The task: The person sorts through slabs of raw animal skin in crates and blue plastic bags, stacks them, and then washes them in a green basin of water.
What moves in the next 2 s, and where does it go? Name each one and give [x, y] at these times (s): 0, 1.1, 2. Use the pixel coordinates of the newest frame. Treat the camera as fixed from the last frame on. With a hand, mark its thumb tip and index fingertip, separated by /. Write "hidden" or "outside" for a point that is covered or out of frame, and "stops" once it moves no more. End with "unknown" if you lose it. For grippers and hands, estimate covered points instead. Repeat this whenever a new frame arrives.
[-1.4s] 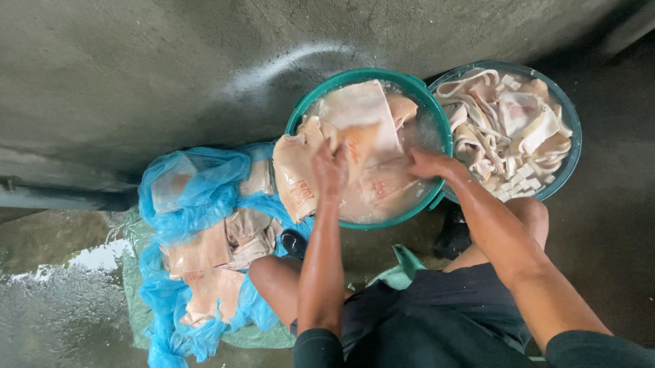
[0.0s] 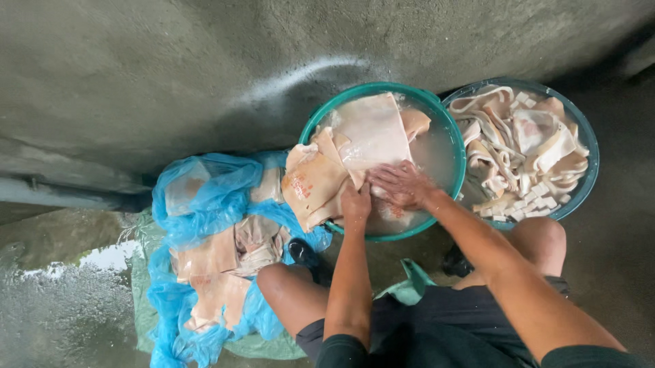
tan skin slab with red stamp: [333, 169] [333, 169] [323, 182]
left hand: [369, 180]/[355, 177] [356, 178]/[352, 181] [290, 188]/[271, 188]
right hand: [381, 195]/[370, 172] [387, 191]/[383, 164] [406, 198]/[418, 168]

